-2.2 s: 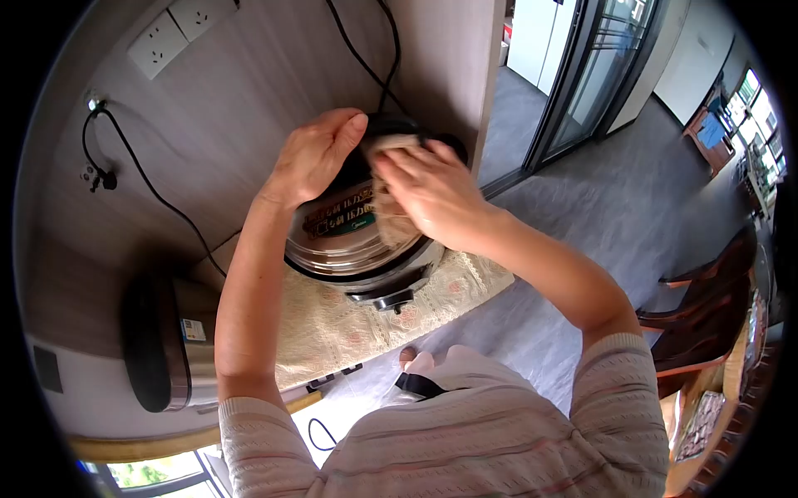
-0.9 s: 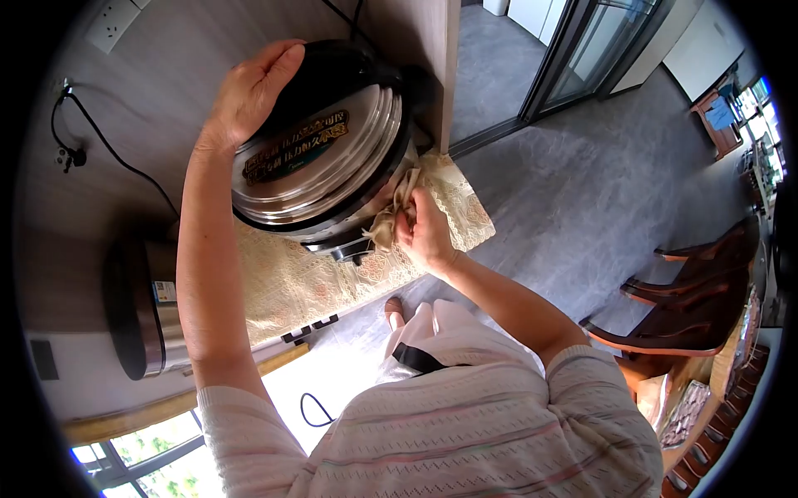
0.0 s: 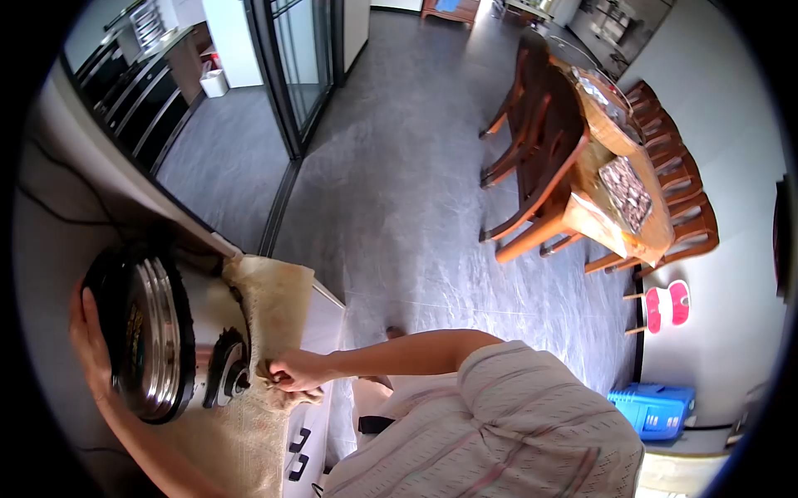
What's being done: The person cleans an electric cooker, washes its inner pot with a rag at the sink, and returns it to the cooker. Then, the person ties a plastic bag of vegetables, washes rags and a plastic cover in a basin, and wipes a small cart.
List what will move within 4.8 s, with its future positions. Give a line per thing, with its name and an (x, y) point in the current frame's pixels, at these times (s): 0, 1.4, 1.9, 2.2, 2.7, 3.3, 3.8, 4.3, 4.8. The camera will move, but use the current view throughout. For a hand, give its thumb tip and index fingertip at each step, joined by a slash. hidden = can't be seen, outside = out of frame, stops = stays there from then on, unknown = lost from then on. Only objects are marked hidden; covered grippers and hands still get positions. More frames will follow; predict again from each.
beige cleaning rag: (284, 388) (491, 113) (533, 65) (547, 46) (555, 58) (553, 69) (554, 69) (553, 64) (550, 56)
left hand: (83, 292)/(83, 276) (489, 114)/(496, 109) (537, 56)/(534, 59) (556, 43)/(557, 46) (573, 67)/(567, 68) (568, 73)/(567, 76) (569, 72)/(567, 75) (567, 70)/(569, 67) (559, 70)/(564, 75)
right hand: (282, 387)/(282, 378) (586, 107)/(576, 105) (616, 121)/(607, 130) (618, 121)/(610, 136) (610, 125)/(604, 127) (604, 130)/(600, 132) (588, 81)/(586, 85) (568, 80)/(566, 77) (565, 79)/(564, 79)

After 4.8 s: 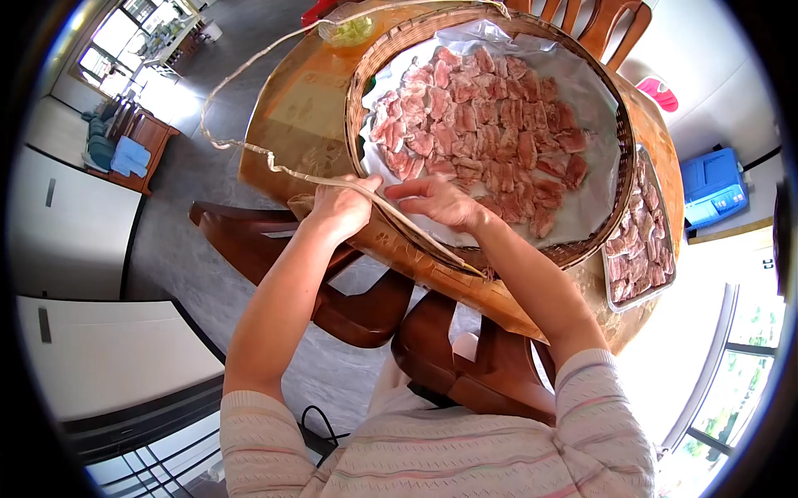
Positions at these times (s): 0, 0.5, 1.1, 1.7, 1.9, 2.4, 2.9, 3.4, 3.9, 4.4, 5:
beige cleaning rag: (304, 205) (303, 206) (304, 209) (304, 206) (304, 206) (317, 206) (315, 202) (316, 197) hidden hidden (354, 239)
wicker basket of sliced meat: (489, 138) (488, 146) (488, 144) (488, 145) (488, 145) (488, 122) (489, 119) (494, 133) (493, 132) (511, 131) (520, 135)
left hand: (359, 204)/(376, 184) (360, 203)/(376, 190) (360, 202)/(378, 190) (360, 200)/(377, 186) (360, 201)/(377, 185) (385, 199)/(387, 187) (386, 198)/(383, 189) (384, 193)/(389, 179) (382, 193)/(384, 184) (386, 195)/(400, 171) (379, 212)/(396, 154)
right hand: (401, 205)/(388, 194) (441, 168)/(437, 161) (423, 196)/(420, 183) (420, 193)/(422, 165) (419, 189)/(420, 160) (429, 164)/(417, 148) (414, 181)/(402, 172) (533, 136)/(545, 142) (574, 197)/(572, 181) (641, 227)/(645, 232) (610, 324)/(613, 320)

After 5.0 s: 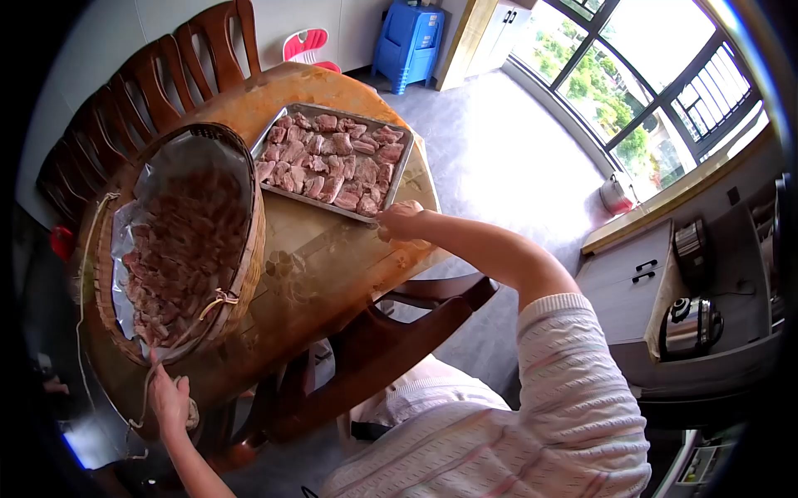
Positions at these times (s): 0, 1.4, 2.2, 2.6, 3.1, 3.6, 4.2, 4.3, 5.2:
beige cleaning rag: (191, 413) (506, 465) outside (613, 494) (622, 497) (643, 487) (683, 436) (689, 420) (695, 401)
wicker basket of sliced meat: (181, 245) (262, 407) hidden hidden hidden hidden hidden hidden hidden
metal tray of sliced meat: (332, 162) (355, 173) (355, 173) hidden hidden hidden hidden hidden hidden
left hand: (181, 385)/(149, 349) (515, 470)/(523, 458) outside (623, 472)/(624, 470) (635, 472)/(633, 473) (643, 486)/(641, 484) (684, 434)/(684, 434) (690, 418)/(690, 417) (694, 403)/(695, 401)
right hand: (389, 237)/(391, 230) (492, 473)/(483, 474) outside outside/(617, 495) outside/(625, 497) (646, 488)/(646, 485) (677, 452)/(676, 448) (676, 453)/(674, 449) (690, 431)/(688, 432)

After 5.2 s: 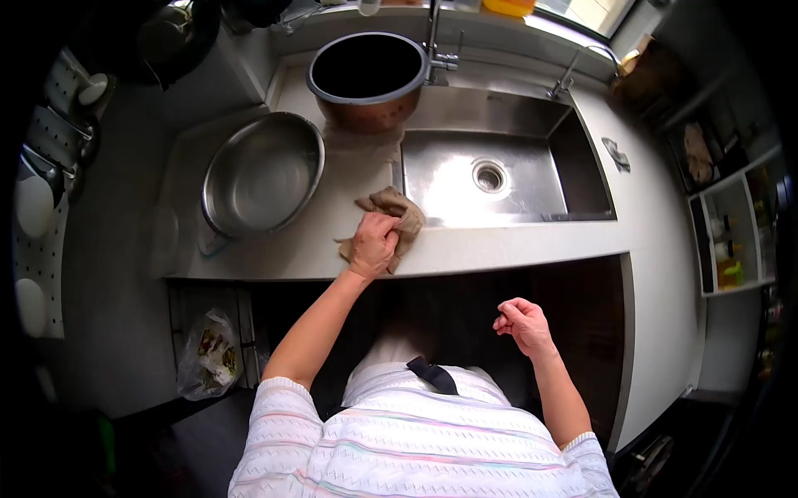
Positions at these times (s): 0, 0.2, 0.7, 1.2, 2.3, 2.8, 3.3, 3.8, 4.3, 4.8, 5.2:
beige cleaning rag: (389, 224) (392, 202) (428, 166) (482, 82) (372, 76) (358, 103) (357, 103) (343, 98) (354, 106) (354, 84) (354, 84)
left hand: (393, 231)/(398, 220) (391, 196)/(395, 192) (413, 178)/(417, 161) (315, 68)/(302, 56) (314, 82)/(305, 70) (313, 82)/(308, 72) (316, 78)/(306, 71) (314, 70)/(307, 70) stops
right hand: (506, 303)/(500, 308) (501, 254)/(500, 267) (439, 174)/(429, 178) (474, 75)/(477, 72) (377, 72)/(374, 63) (352, 103)/(351, 104) (353, 103)/(353, 101) (335, 105)/(334, 109) (360, 113)/(346, 118) (450, 34)/(448, 39) (459, 49)/(459, 47)

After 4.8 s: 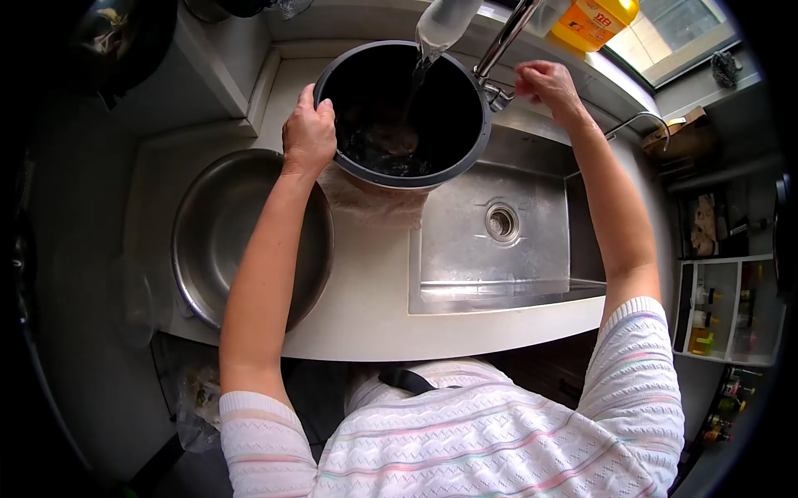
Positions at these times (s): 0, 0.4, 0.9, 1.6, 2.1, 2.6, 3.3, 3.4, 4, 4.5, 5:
beige cleaning rag: (389, 139) (389, 139) (405, 164) (394, 153) (438, 124) (531, 195) (513, 246) (495, 244) (509, 238) (509, 254) (492, 235)
left hand: (326, 99)/(320, 86) (327, 99)/(318, 86) (326, 100)/(314, 86) (325, 98)/(315, 87) (380, 83)/(351, 51) (545, 198)/(547, 203) (514, 262)/(510, 258) (498, 259)/(491, 255) (505, 249)/(501, 240) (510, 269)/(509, 266) (499, 251)/(493, 237)
right hand: (520, 75)/(512, 77) (515, 85)/(514, 79) (382, 170)/(374, 163) (396, 163)/(396, 160) (462, 128)/(451, 110) (534, 213)/(532, 194) (509, 244)/(510, 232) (498, 250)/(499, 241) (515, 243)/(512, 220) (511, 250)/(512, 243) (492, 243)/(494, 238)

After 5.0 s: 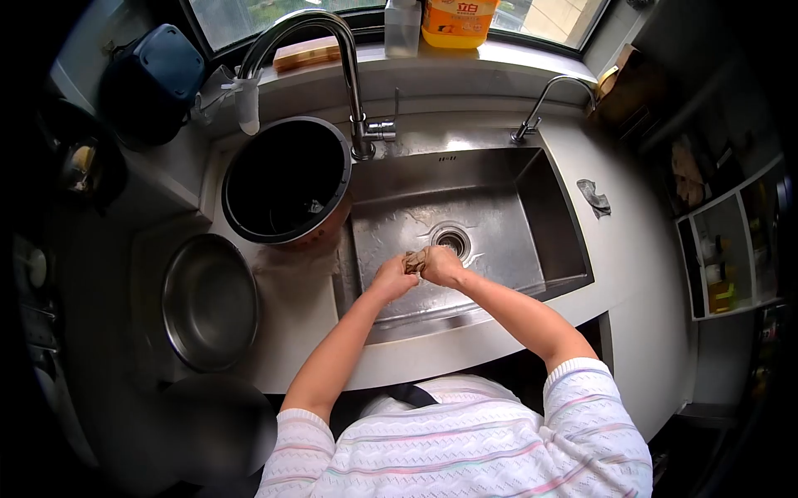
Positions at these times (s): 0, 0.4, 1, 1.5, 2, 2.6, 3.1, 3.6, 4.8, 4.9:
beige cleaning rag: (415, 261) (403, 258) (426, 289) (416, 274) (417, 262) (411, 263) (437, 287) (440, 282) (449, 284) (442, 278)
left hand: (420, 276)/(415, 263) (424, 259)/(433, 269) (438, 296)/(435, 286) (423, 294)/(420, 285) (432, 264)/(436, 265) (429, 257)/(432, 265) (448, 308)/(446, 292) (445, 295)/(443, 292) (443, 295)/(439, 271) (443, 293)/(439, 273)
right hand: (420, 269)/(424, 264) (410, 284)/(422, 263) (432, 283)/(409, 264) (430, 280)/(433, 275) (425, 259)/(415, 260) (451, 276)/(439, 257) (440, 285)/(435, 270) (443, 285)/(443, 279) (455, 280)/(449, 275) (454, 274)/(448, 269)

